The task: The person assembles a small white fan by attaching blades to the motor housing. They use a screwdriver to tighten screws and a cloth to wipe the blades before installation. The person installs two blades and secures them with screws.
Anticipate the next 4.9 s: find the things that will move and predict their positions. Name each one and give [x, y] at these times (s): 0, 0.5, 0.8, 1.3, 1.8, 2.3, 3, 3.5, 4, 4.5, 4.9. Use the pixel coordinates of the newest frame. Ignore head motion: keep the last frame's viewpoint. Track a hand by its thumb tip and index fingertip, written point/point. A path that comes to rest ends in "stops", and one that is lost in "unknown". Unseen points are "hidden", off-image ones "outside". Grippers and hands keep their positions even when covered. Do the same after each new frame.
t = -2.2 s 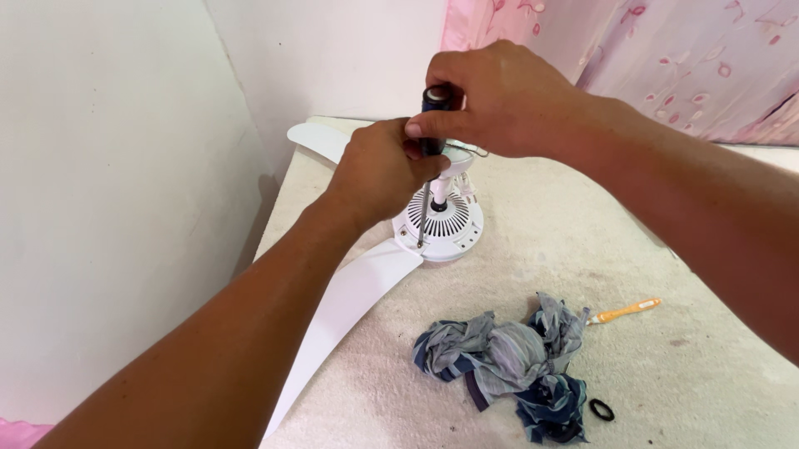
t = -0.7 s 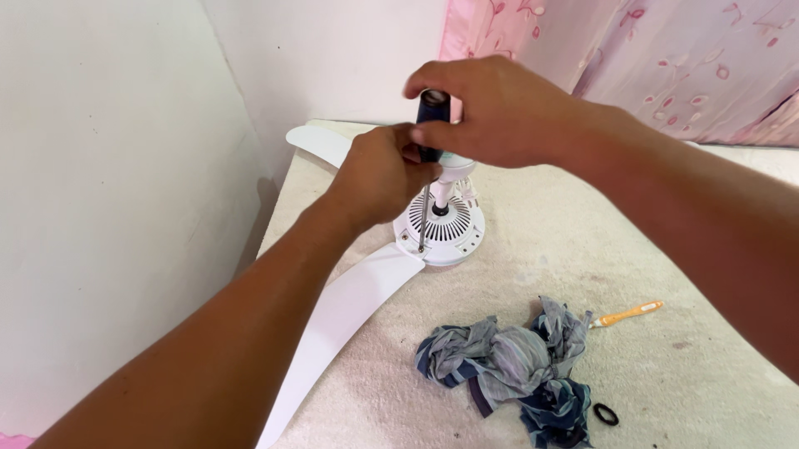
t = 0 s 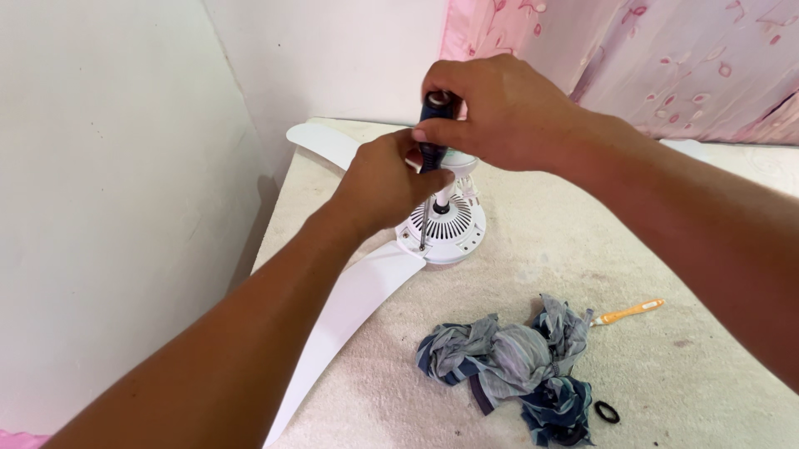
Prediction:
left hand: [438, 178]/[424, 158] [447, 173]/[427, 152] [439, 167]/[428, 147] [441, 163]/[426, 144] [445, 151]/[419, 125] [445, 156]/[420, 135] [449, 162]/[436, 136] [447, 171]/[435, 155] [450, 175]/[431, 150] [451, 176]/[432, 154] [448, 167]/[436, 147]
right hand: [420, 136]/[434, 102] [422, 141]/[426, 108] [423, 143]/[409, 103] [414, 146]/[422, 100] [424, 136]/[434, 102] [428, 140]/[448, 109] [427, 136]/[427, 102] [424, 134]/[429, 101] [423, 140]/[432, 107] [426, 147]/[430, 110] [434, 145]/[414, 103]

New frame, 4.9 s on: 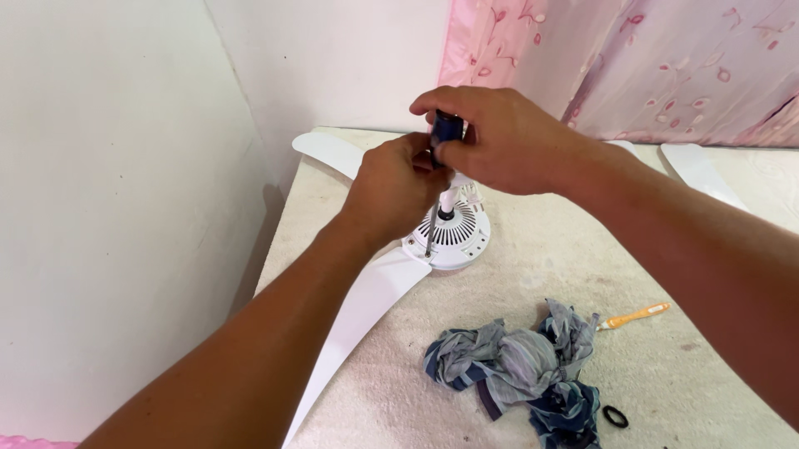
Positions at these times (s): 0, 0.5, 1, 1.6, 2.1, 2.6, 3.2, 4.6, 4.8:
blue-handled screwdriver: [438, 182] [440, 181] [437, 181] [438, 196] [427, 197] [435, 201] [418, 182] [407, 188] [407, 185]
left hand: [452, 172]/[440, 153] [447, 179]/[438, 165] [449, 187]/[437, 178] [438, 243]/[406, 205] [436, 280]/[401, 233] [436, 281]/[400, 235] [425, 206]/[425, 208] [421, 222]/[398, 199] [420, 264]/[390, 231]
right hand: [438, 151]/[419, 109] [427, 158]/[421, 113] [425, 153]/[423, 114] [421, 129]/[423, 141] [403, 127]/[423, 156] [427, 121]/[432, 148] [395, 97]/[408, 126] [369, 109]/[370, 135] [369, 104]/[398, 134]

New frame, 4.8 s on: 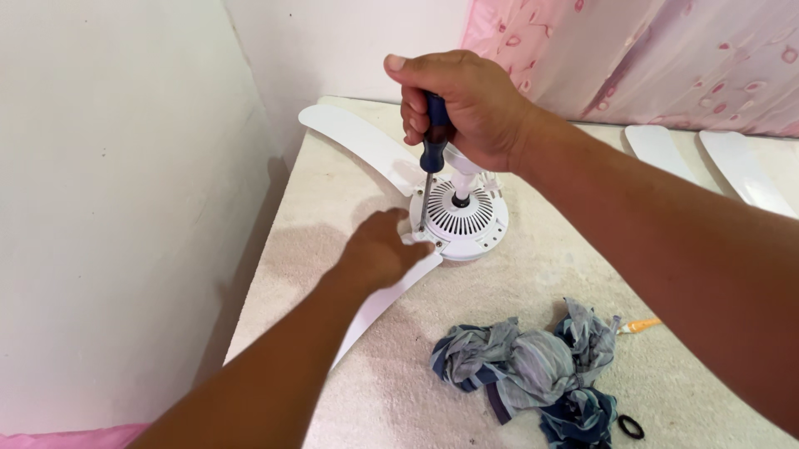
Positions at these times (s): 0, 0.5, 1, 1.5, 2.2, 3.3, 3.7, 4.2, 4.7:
blue-handled screwdriver: [432, 163] [425, 166] [423, 168] [424, 174] [559, 203] [538, 308] stops
small white fan with two blades attached: [459, 217] [459, 217] [459, 217] [459, 217] [459, 217] [459, 217] [457, 222] [438, 230] [420, 238]
left hand: [432, 249]/[401, 212] [441, 270]/[405, 237] [444, 268]/[410, 240] [442, 255]/[406, 223] [485, 251]/[478, 260] [464, 273]/[425, 212] [439, 275]/[412, 204] [406, 279]/[395, 206] [380, 282]/[381, 207]
right hand: [391, 65]/[422, 104] [384, 92]/[409, 128] [385, 90]/[404, 131] [382, 100]/[402, 142] [642, 104]/[645, 134] [508, 250]/[522, 230] [488, 245]/[493, 223] [462, 263]/[472, 236] [441, 279]/[459, 253]

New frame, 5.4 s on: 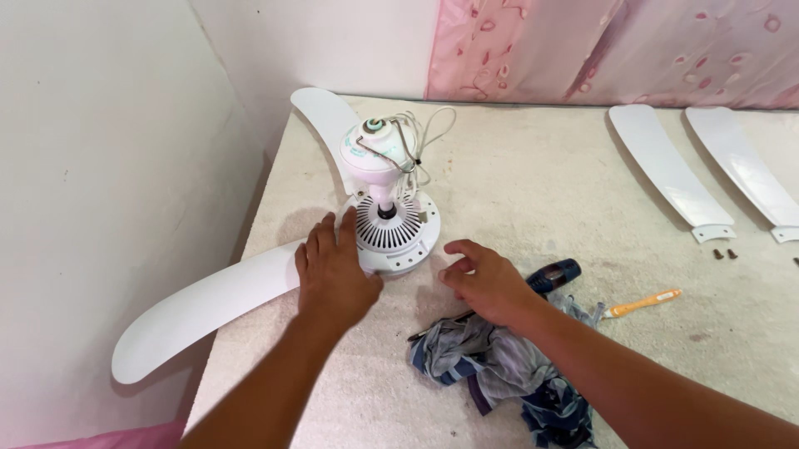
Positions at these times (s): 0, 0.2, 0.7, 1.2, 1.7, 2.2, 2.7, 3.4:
bundled white power cord: [413, 160] [413, 160] [413, 160] [413, 160] [421, 174] [377, 156] [299, 181] [322, 156]
left hand: [376, 279]/[349, 207] [394, 273]/[363, 221] [462, 328]/[450, 298] [388, 194]/[341, 176] [386, 182]/[334, 157] [404, 176]/[360, 158] [332, 181]/[315, 162] [343, 163]/[331, 149]
right hand: [444, 278]/[449, 254] [457, 286]/[458, 269] [477, 307]/[475, 293] [414, 185]/[424, 161] [425, 171]/[424, 175] [381, 170]/[399, 162] [366, 216]/[349, 179] [400, 205]/[392, 181]

